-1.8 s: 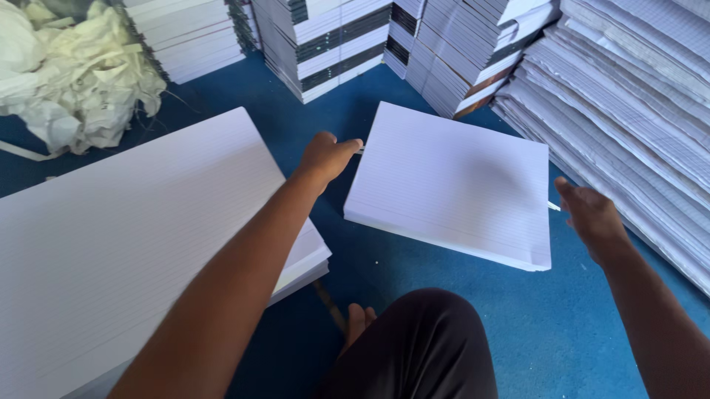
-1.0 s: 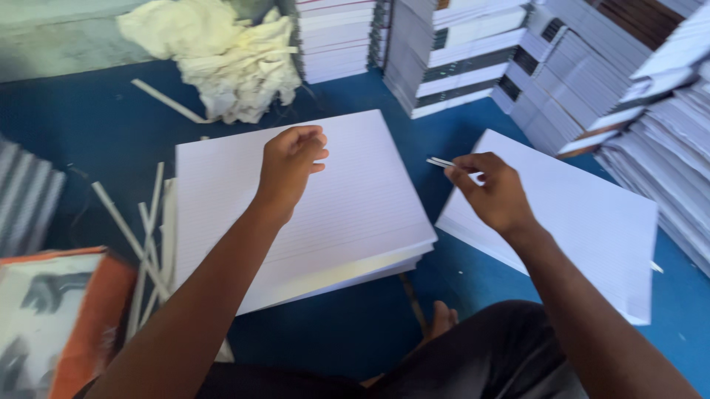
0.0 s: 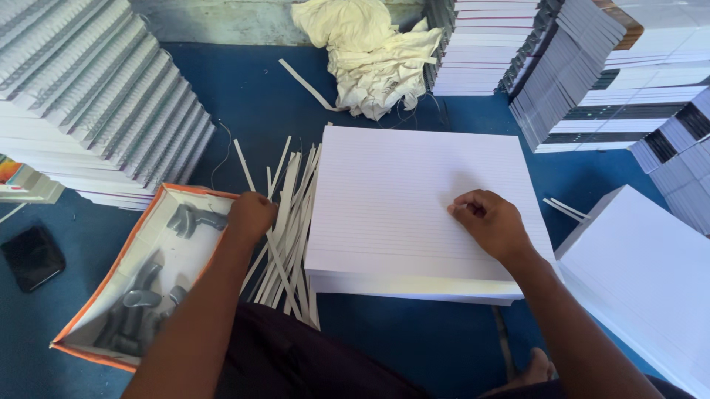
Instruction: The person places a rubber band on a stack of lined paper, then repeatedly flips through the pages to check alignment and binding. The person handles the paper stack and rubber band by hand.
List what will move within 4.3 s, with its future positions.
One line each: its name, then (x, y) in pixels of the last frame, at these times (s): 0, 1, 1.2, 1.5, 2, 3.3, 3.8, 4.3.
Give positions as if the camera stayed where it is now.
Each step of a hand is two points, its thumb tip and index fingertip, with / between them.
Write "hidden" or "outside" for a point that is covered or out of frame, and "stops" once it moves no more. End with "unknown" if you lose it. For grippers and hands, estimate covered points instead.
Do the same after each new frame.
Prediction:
long white paper strip: hidden (250, 217) (252, 229) (246, 223) (208, 159) outside (518, 44) (590, 139)
left hand: (276, 205)/(270, 206) (251, 214)/(250, 214) (245, 209)/(241, 209) (240, 195)/(235, 199) (188, 124)/(194, 144) outside (516, 9)/(512, 22) (561, 108)/(559, 117)
right hand: (452, 211)/(459, 207) (419, 207)/(430, 198) (416, 205)/(427, 196) (416, 202)/(426, 195) (416, 199)/(427, 193) (508, 135)/(496, 143) (592, 151)/(571, 157) (686, 200)/(672, 205)

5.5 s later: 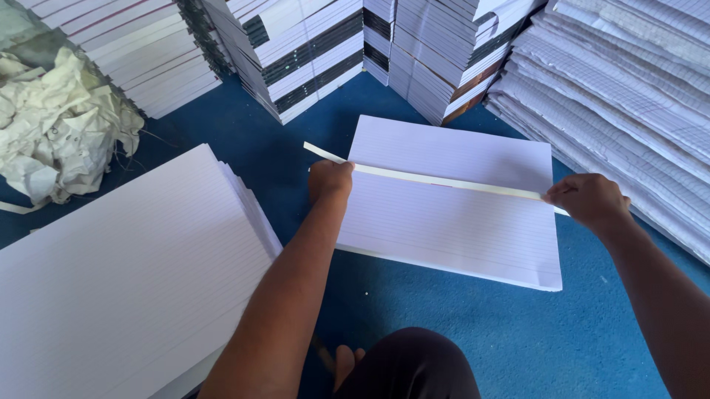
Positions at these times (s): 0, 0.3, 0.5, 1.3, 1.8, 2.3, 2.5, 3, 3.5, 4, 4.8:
long white paper strip: (439, 181) (447, 186) (446, 188) (455, 191) (461, 195) (464, 197) (462, 198) (461, 199) (447, 215) stops
left hand: (351, 165)/(346, 172) (359, 166)/(350, 172) (359, 166)/(351, 173) (365, 168)/(334, 158) (370, 168)/(365, 171) (372, 171)/(366, 177) (369, 172)/(363, 177) (370, 170)/(352, 171) (359, 140)/(334, 142) (339, 141)/(337, 146) (266, 340)/(263, 306)
right hand: (543, 197)/(551, 197) (551, 208)/(563, 208) (551, 214)/(565, 203) (560, 231)/(579, 240) (565, 231)/(575, 238) (571, 236)/(573, 242) (573, 236)/(573, 243) (567, 235)/(573, 244) (577, 224)/(592, 238) (526, 202)/(540, 210) (313, 248)/(325, 260)

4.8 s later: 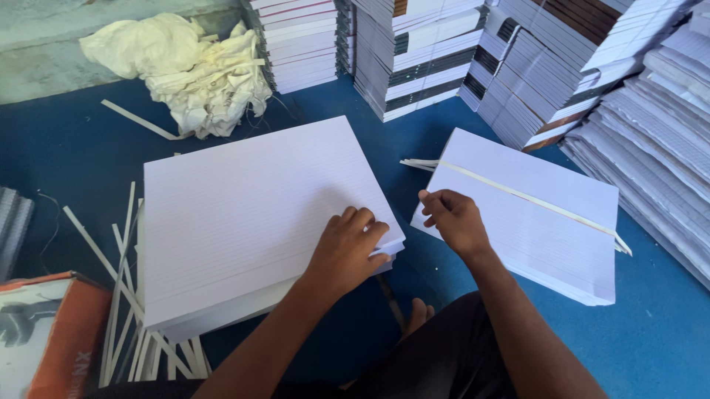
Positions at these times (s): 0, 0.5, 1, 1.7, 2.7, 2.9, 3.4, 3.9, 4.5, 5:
sheaf of lined paper sheets: (264, 216) (264, 216) (264, 216) (281, 206) (282, 206) (285, 206) (282, 204) (286, 206) stops
left hand: (384, 261)/(383, 233) (381, 247)/(377, 228) (378, 226)/(372, 211) (388, 224)/(376, 213) (382, 212)/(378, 220) (387, 214)/(383, 217) (379, 196)/(372, 205) (367, 169)/(366, 163) (361, 156)/(366, 160) (320, 143)/(340, 152)
right hand: (422, 193)/(424, 209) (423, 195)/(425, 211) (415, 202)/(411, 205) (395, 208)/(396, 207) (419, 195)/(420, 211) (420, 184)/(408, 231) (402, 207)/(407, 232) (406, 209)/(422, 237) (390, 203)/(397, 211) (371, 230)/(389, 228)

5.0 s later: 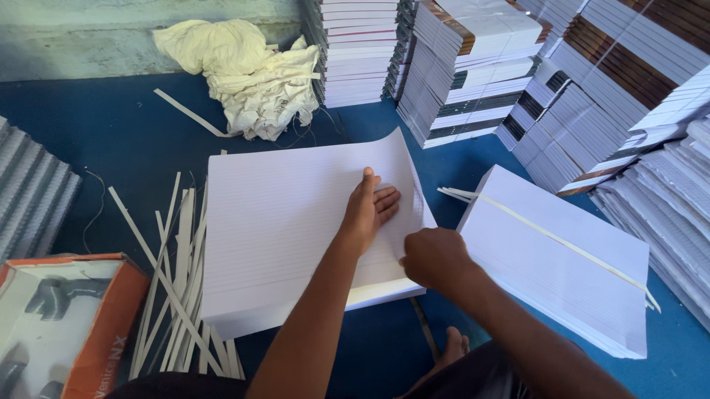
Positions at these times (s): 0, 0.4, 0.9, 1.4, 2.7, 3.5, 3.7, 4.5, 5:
left hand: (366, 169)/(377, 180) (348, 164)/(367, 174) (339, 165)/(356, 169) (332, 167)/(351, 168) (380, 178)/(360, 165) (381, 180)/(368, 162) (378, 181)/(358, 159) (390, 180)/(378, 167) (387, 183)/(382, 167)
right hand: (403, 263)/(420, 264) (411, 271)/(434, 280) (417, 285)/(427, 285) (418, 286)/(433, 286) stops

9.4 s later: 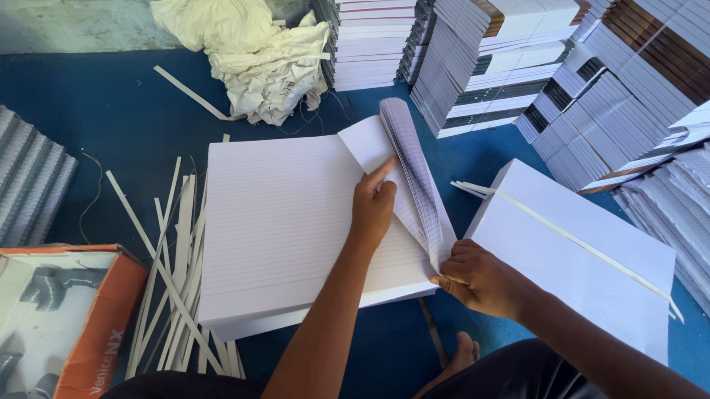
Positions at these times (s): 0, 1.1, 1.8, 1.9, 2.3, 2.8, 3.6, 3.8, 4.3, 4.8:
left hand: (393, 184)/(394, 157) (409, 181)/(402, 162) (394, 190)/(372, 144) (396, 184)/(397, 154) (408, 177)/(398, 166) (413, 182)/(400, 163) (407, 185)/(404, 163) (397, 192)/(376, 146) (415, 181)/(399, 164) (414, 181)/(399, 162)

